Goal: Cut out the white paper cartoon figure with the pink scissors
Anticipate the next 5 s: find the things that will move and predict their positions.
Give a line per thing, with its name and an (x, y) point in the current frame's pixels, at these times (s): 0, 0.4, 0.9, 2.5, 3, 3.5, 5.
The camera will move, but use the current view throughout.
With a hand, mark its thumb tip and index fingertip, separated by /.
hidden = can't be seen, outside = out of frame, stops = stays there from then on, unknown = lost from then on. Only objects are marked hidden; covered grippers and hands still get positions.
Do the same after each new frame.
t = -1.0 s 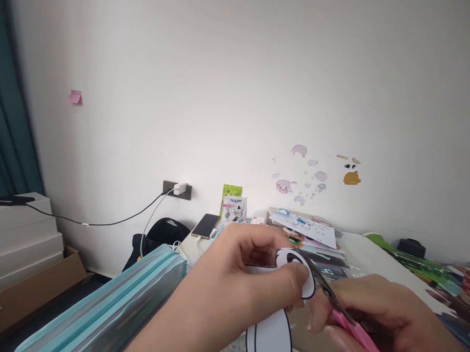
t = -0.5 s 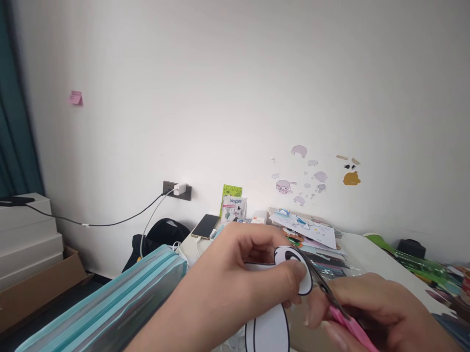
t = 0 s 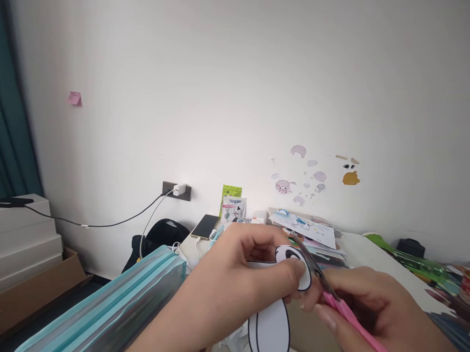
pink scissors: (330, 296) (348, 275) outside outside outside outside outside
white paper cartoon figure: (278, 293) (282, 277) outside outside outside outside hidden
left hand: (301, 270)/(304, 284) (303, 260)/(301, 276) outside unknown
right hand: (302, 295)/(302, 317) (312, 270)/(311, 278) outside outside outside outside outside

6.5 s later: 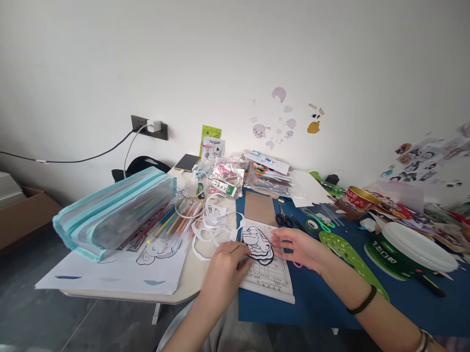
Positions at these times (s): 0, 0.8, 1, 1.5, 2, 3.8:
stack of black-outlined paper cutouts: (258, 245) (259, 246) (260, 244) (260, 243) (259, 244) (257, 203)
left hand: (247, 258)/(252, 255) (262, 263)/(256, 231) (261, 261)/(254, 231) (261, 261)/(255, 236) (260, 260)/(258, 237) (249, 238)/(252, 236)
right hand: (274, 230)/(273, 233) (279, 234)/(277, 232) (278, 234)/(276, 231) (281, 234)/(278, 230) (269, 235)/(267, 235) (260, 196)/(259, 198)

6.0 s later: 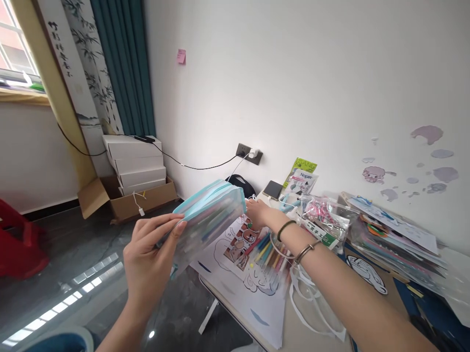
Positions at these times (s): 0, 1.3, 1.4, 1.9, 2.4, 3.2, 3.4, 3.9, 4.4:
teal mesh pencil case: (208, 217) (200, 219) (203, 221) (233, 227) (255, 232) (249, 231) (252, 232) (247, 230) (247, 230)
colorful cartoon picture strip: (241, 244) (245, 247) (245, 244) (292, 213) (356, 246) outside outside outside (410, 253)
left hand: (182, 224)/(187, 224) (177, 226)/(182, 227) (183, 226)/(187, 226) (224, 228)/(229, 232) (256, 240)/(259, 243) (259, 234)/(255, 236) (267, 243)/(261, 239) (439, 327)/(431, 324) (382, 238)/(371, 236)
right hand: (243, 224)/(241, 217) (252, 221)/(251, 220) (254, 218)/(254, 219) (304, 208)/(301, 212) (389, 241)/(383, 243) unknown

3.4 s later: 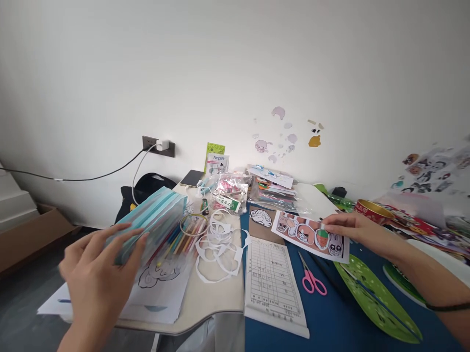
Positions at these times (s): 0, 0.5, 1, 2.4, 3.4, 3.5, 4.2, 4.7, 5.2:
colorful cartoon picture strip: (311, 236) (300, 236) (280, 193) (281, 197) (287, 199) (282, 200) (288, 213) stops
left hand: (142, 234)/(138, 233) (272, 232)/(273, 232) (264, 190)/(260, 191) (259, 192)/(255, 189) (266, 192)/(264, 194) (266, 196)/(265, 198) (264, 200)/(267, 199) (266, 199)/(266, 200) (265, 193)/(263, 196)
right hand: (321, 226)/(317, 231) (324, 225)/(320, 228) (299, 194)/(299, 195) (324, 239)/(323, 242) (315, 205)/(313, 212) (298, 187)/(297, 193) (258, 191)/(260, 189) (259, 191)/(261, 189) (275, 185)/(273, 185)

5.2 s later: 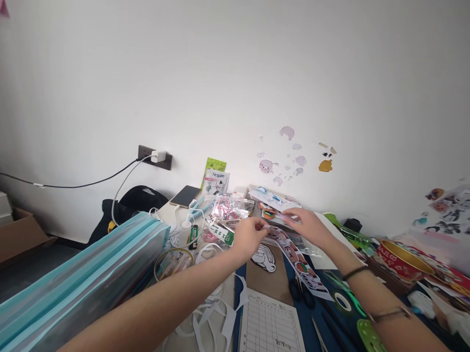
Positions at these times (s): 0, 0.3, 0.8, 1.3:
colorful cartoon picture strip: (297, 261) (299, 241) (286, 236) (285, 232)
left hand: (269, 227)/(267, 231) (267, 217)/(264, 220) (260, 216)/(256, 215) unknown
right hand: (282, 219)/(279, 217) (311, 255)/(311, 254) (309, 237)/(308, 243) (308, 233)/(308, 238)

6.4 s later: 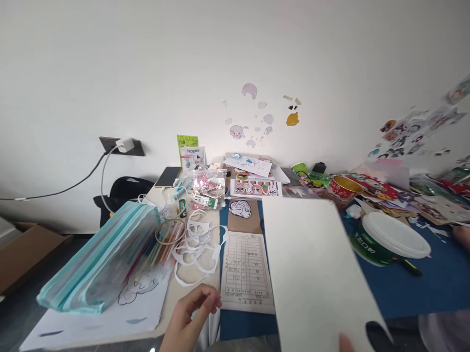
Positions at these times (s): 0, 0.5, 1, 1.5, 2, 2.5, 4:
green oval tray: hidden (331, 262) (331, 262) (331, 262) (340, 255) (365, 245) (397, 229)
thin blue paintbrush: hidden (335, 267) (335, 267) (335, 267) (345, 260) (370, 249) (406, 233)

